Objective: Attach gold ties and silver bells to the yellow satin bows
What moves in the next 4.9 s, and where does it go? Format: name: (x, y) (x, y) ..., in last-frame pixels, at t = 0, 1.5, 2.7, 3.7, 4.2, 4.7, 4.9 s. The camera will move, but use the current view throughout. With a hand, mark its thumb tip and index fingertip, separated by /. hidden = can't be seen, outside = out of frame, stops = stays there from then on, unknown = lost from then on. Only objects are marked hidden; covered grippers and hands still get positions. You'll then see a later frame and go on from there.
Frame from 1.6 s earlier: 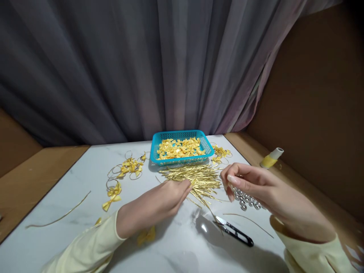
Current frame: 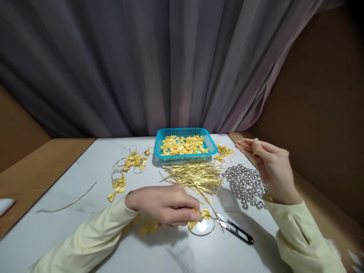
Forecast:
yellow satin bow with gold loop and silver bell: (200, 217) (196, 204) (195, 185) (192, 181) (179, 154) (188, 163) (193, 175)
sewing needle with thread: (236, 143) (202, 202) hidden hidden hidden hidden hidden
left hand: (198, 220)/(185, 229) (192, 208)/(182, 218) (194, 185)/(186, 199) (192, 180)/(185, 192) (178, 155)/(178, 165) (187, 164)/(180, 176) (191, 174)/(183, 185)
right hand: (252, 141)/(245, 142) (206, 203)/(206, 213) (195, 222)/(201, 229) (191, 210)/(190, 201) outside (215, 258)/outside (218, 210)/(216, 237)

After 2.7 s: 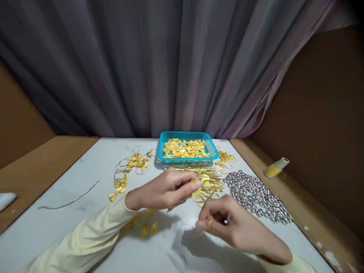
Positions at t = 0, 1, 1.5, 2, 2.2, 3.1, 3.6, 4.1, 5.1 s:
yellow satin bow with gold loop and silver bell: (201, 187) (199, 183) (187, 157) (195, 165) (199, 177) (204, 188) (204, 188) (204, 188) (203, 192)
left hand: (200, 186)/(192, 200) (198, 182)/(191, 193) (186, 157)/(184, 166) (194, 166)/(186, 177) (197, 176)/(189, 187) (200, 182)/(195, 193) (199, 183)/(194, 194) (199, 182)/(192, 193) (200, 187)/(191, 196)
right hand: (199, 223)/(205, 231) (196, 211)/(194, 203) outside (223, 256)/outside (225, 211)/(222, 237) (224, 199)/(234, 220) (223, 199)/(233, 223) (223, 199)/(233, 222) (220, 199)/(227, 223)

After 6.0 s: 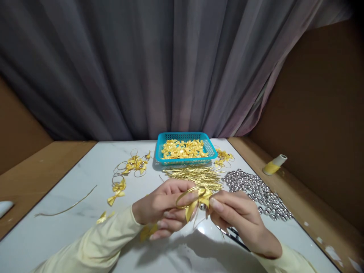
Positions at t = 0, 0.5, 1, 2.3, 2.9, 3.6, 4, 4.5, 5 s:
yellow satin bow with gold loop and silver bell: (199, 199) (201, 209) (202, 206) (202, 205) (204, 209) (203, 204) (201, 203) (203, 218) (202, 222)
left hand: (191, 193)/(187, 202) (197, 204)/(169, 213) (197, 199)/(192, 215) (197, 198)/(191, 208) (198, 207)/(196, 210) (198, 197)/(191, 211) (196, 203)/(188, 217) (199, 221)/(192, 237) (200, 226)/(191, 241)
right hand: (214, 205)/(214, 226) (217, 221)/(220, 243) (224, 220)/(226, 248) (223, 218)/(231, 247) (226, 220)/(239, 249) (223, 210)/(223, 233) (225, 211)/(224, 223) (217, 224)/(216, 226) (221, 226)/(212, 237)

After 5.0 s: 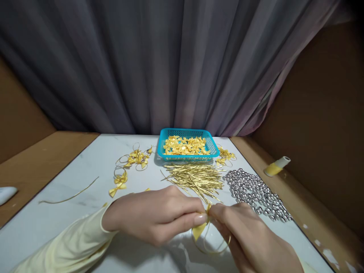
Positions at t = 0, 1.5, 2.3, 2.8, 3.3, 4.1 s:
yellow satin bow with gold loop and silver bell: (204, 218) (205, 210) (208, 204) (188, 159) (174, 145) (190, 161)
left hand: (203, 221)/(194, 235) (205, 216)/(197, 230) (204, 204)/(199, 220) (182, 162)/(179, 173) (174, 145)/(171, 157) (185, 172)/(192, 175)
right hand: (224, 222)/(213, 233) (217, 218)/(218, 228) (211, 221)/(215, 238) (244, 205)/(249, 198) unknown

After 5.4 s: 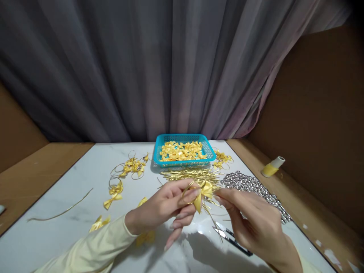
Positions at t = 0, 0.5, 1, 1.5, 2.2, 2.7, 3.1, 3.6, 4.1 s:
yellow satin bow with gold loop and silver bell: (201, 193) (204, 195) (206, 202) (207, 204) (209, 208) (205, 204) (204, 202) (204, 207) (205, 210)
sewing needle with thread: (213, 193) (215, 198) (215, 203) (216, 206) (221, 205) hidden hidden hidden hidden
left hand: (198, 189)/(189, 200) (200, 194)/(191, 207) (200, 200)/(195, 214) (203, 208)/(194, 222) (204, 214)/(200, 229) (201, 210)/(195, 225) (197, 215)/(195, 224) (198, 215)/(195, 227) (194, 220)/(192, 229)
right hand: (232, 203)/(219, 206) (234, 207)/(224, 212) (235, 212)/(224, 219) (234, 215)/(222, 222) (232, 211)/(224, 204) (242, 212)/(225, 207) (219, 218)/(212, 213) (219, 209)/(212, 217) (225, 218)/(212, 224)

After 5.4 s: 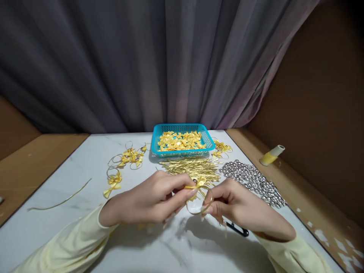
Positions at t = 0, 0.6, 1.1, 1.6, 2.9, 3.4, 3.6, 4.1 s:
yellow satin bow with gold loop and silver bell: (197, 187) (196, 177) (197, 183) (198, 181) (199, 184) (201, 185) (202, 194) (204, 208)
sewing needle with thread: hidden (210, 174) (213, 191) (206, 189) (211, 190) hidden hidden hidden
left hand: (193, 195)/(190, 205) (190, 180)/(185, 191) (191, 181)/(186, 190) (190, 178)/(191, 182) (185, 181)/(193, 178) (189, 183)/(194, 182) (194, 188)/(195, 189) (197, 202)/(201, 203)
right hand: (201, 208)/(204, 222) (229, 184)/(213, 174) (227, 201)/(221, 211) (214, 199)/(213, 213) (220, 195)/(219, 218) (219, 196)/(216, 215) (219, 201)/(220, 225) (221, 214)/(226, 236)

